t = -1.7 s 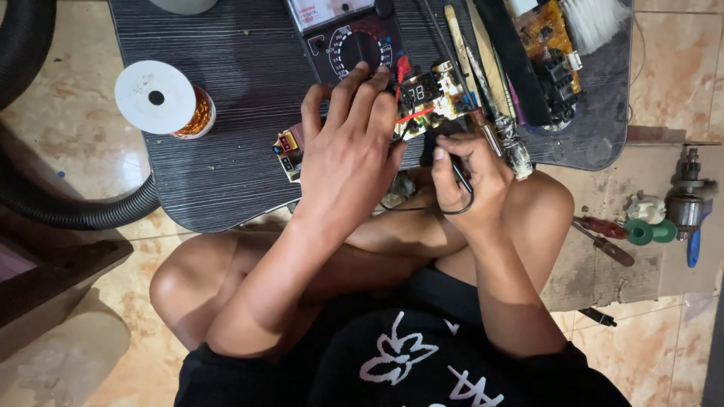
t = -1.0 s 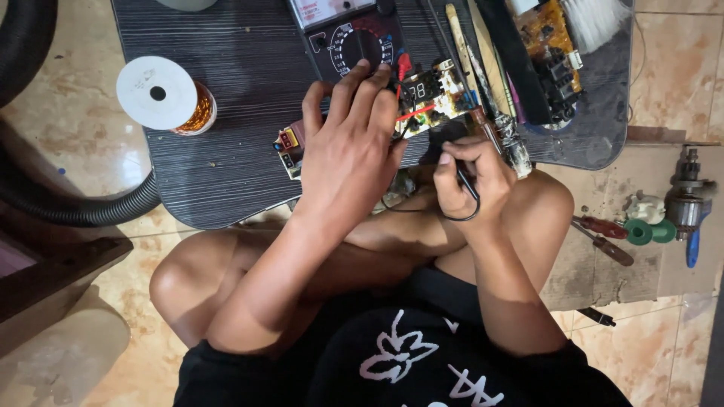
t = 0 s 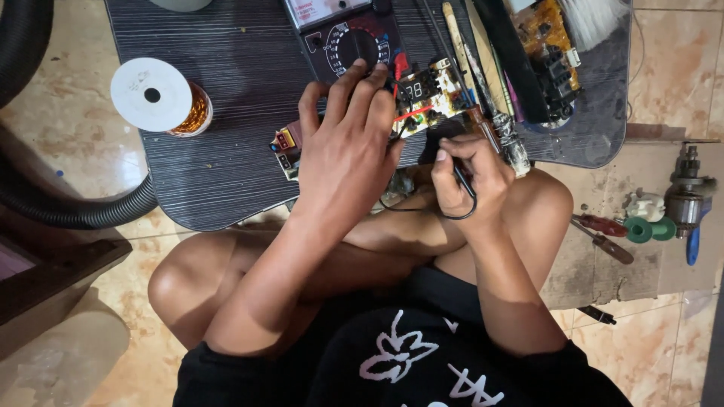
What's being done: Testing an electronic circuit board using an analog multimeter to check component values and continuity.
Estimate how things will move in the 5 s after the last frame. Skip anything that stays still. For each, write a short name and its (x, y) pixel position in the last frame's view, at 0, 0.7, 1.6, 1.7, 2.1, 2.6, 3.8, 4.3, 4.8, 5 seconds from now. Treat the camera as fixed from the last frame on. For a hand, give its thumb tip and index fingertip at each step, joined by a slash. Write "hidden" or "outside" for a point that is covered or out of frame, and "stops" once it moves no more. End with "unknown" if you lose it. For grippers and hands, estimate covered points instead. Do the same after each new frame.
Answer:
right hand: (443, 154)/(450, 152) (439, 151)/(447, 151) (436, 149)/(442, 145) (435, 148)/(443, 146) (435, 147)/(442, 147) (434, 145)/(440, 141) (435, 149)/(443, 146) (435, 149)/(442, 146) (443, 150)/(453, 148) (437, 144)/(442, 135)

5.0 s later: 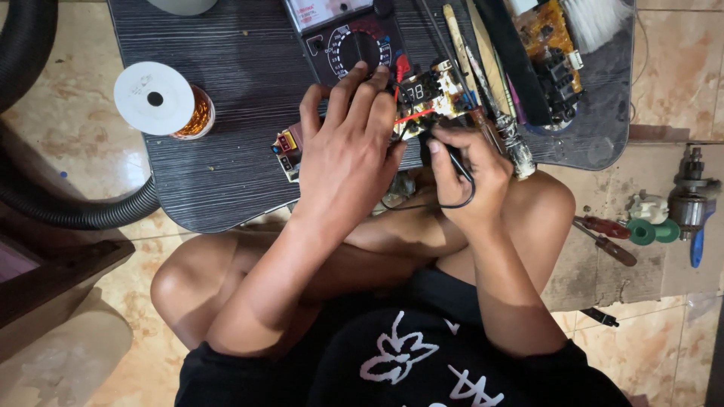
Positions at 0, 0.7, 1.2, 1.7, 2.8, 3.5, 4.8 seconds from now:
black multimeter probe: (454, 161) (458, 146) (474, 174) (446, 150) (476, 162) (453, 162) (453, 162)
red multimeter probe: (411, 116) (399, 119) (384, 125) (384, 136) (341, 99) stops
circuit board with digit display: (406, 112) (406, 112) (392, 114) (391, 117) (376, 121) stops
left hand: (395, 138)/(387, 99) (384, 142)/(379, 100) (384, 137)/(371, 114) (382, 142)/(371, 121) (344, 161)/(325, 94) stops
right hand: (435, 145)/(440, 135) (440, 142)/(437, 132) (466, 161)/(439, 148) (439, 152)/(424, 110) (488, 150)/(459, 140) (445, 149)/(442, 146) (443, 150)/(443, 150)

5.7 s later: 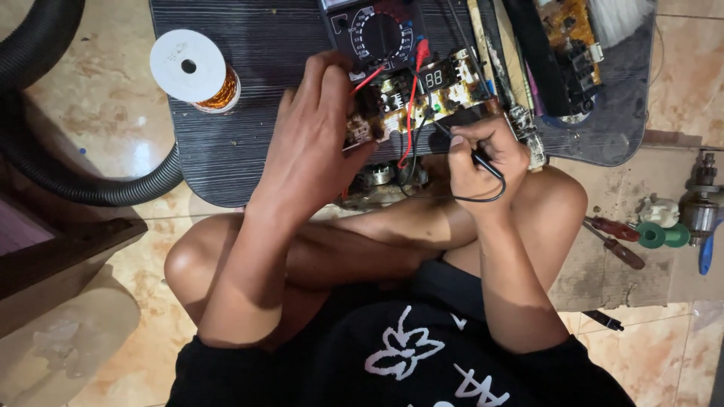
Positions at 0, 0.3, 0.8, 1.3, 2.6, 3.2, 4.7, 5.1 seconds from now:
black multimeter probe: (471, 151) (467, 153) (465, 152) (460, 164) (463, 147) (462, 145) (448, 169) (438, 174)
red multimeter probe: (365, 81) (364, 81) (364, 82) (378, 91) (371, 79) (366, 74) (374, 76) (375, 77)
left hand: (365, 146)/(351, 81) (363, 147)/(350, 78) (364, 146)/(351, 77) (378, 147)/(357, 92) (367, 132)/(352, 86) (371, 131)/(349, 78) (371, 131)/(359, 61) (371, 132)/(361, 61)
right hand: (462, 139)/(463, 139) (458, 141)/(459, 139) (455, 142)/(454, 139) (446, 151)/(453, 146) (450, 136)/(449, 133) (446, 135)/(444, 133) (434, 150)/(438, 146) (426, 155)/(432, 151)

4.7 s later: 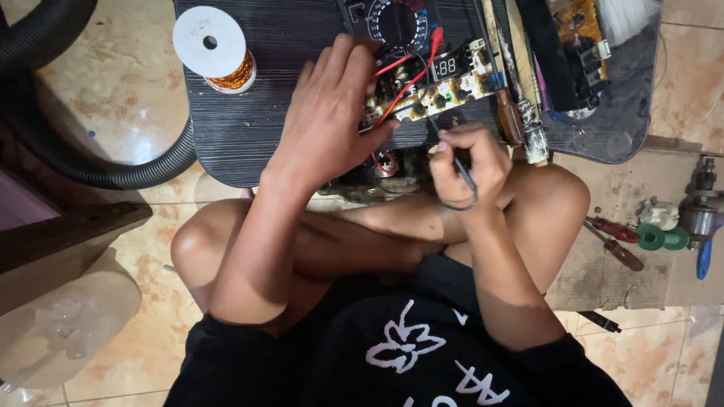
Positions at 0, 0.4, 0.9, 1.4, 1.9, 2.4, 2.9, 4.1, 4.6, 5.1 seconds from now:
black multimeter probe: (457, 163) (446, 167) (435, 166) (427, 168) (424, 165) (424, 163) (435, 161) (446, 167) stops
left hand: (383, 122)/(376, 51) (383, 123)/(378, 50) (384, 126)/(379, 57) (383, 128)/(380, 57) (384, 127)/(378, 65) (384, 128)/(378, 63) (383, 125)/(375, 70) (382, 126)/(379, 56) stops
right hand: (443, 144)/(448, 140) (435, 148)/(442, 145) (423, 149)/(429, 143) (417, 150)/(421, 141) (417, 146)/(418, 137) (418, 143)/(420, 135) (425, 141)/(430, 139) (434, 145)/(441, 145) (433, 141)/(440, 142) (435, 147)/(441, 147)

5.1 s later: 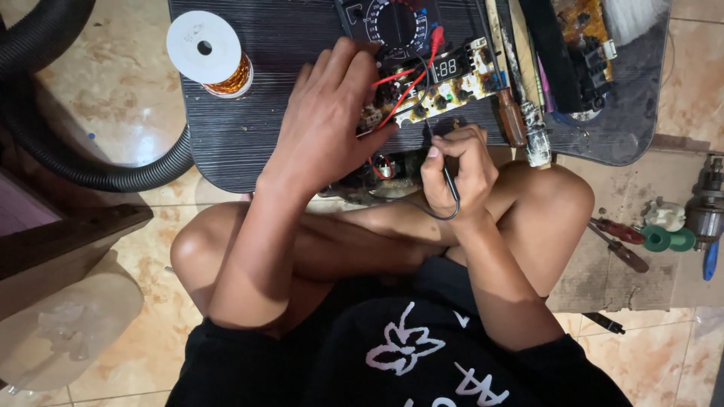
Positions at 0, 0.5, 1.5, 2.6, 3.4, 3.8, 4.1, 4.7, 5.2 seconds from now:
black multimeter probe: (445, 170) (445, 170) (442, 166) (449, 166) (478, 164) (477, 165) (471, 162) stops
right hand: (434, 148)/(440, 148) (434, 149)/(442, 149) (433, 145)/(441, 147) (438, 143)/(445, 144) (461, 142)/(458, 140) (464, 141)/(459, 141) (457, 141)/(458, 139) (455, 142)/(458, 137) (457, 138)/(464, 136)

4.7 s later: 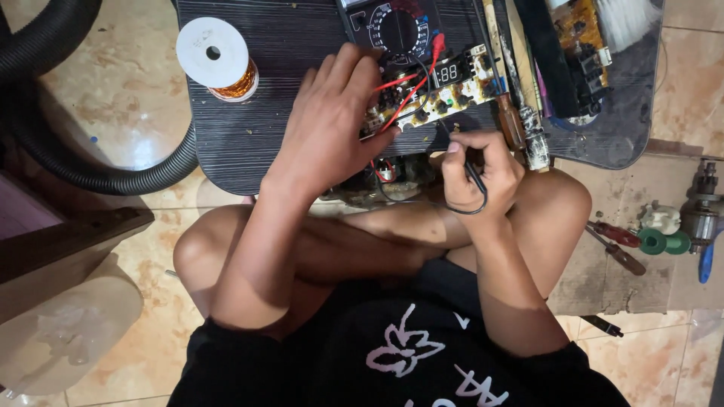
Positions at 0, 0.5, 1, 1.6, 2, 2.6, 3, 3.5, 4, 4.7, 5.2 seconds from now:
black multimeter probe: (467, 167) (468, 164) (473, 164) (465, 164) (466, 163) (470, 164) (469, 165) (481, 172) (462, 134) (470, 145) (453, 155)
left hand: (382, 131)/(378, 64) (383, 132)/(380, 64) (382, 133)/(379, 65) (385, 132)/(379, 64) (385, 132)/(379, 64) (384, 133)/(377, 69) (383, 132)/(379, 65) (384, 132)/(378, 63) (386, 131)/(373, 82) (384, 128)/(373, 76) (373, 136)/(366, 88)
right hand: (456, 146)/(459, 141) (458, 142)/(465, 140) (462, 139)/(467, 137) (457, 143)/(463, 141) (459, 138)/(463, 135) (462, 139)/(467, 134) (459, 141)/(466, 140) (470, 141)/(473, 132) (446, 121)/(460, 119) (459, 136)/(472, 128) (446, 152)/(456, 132)

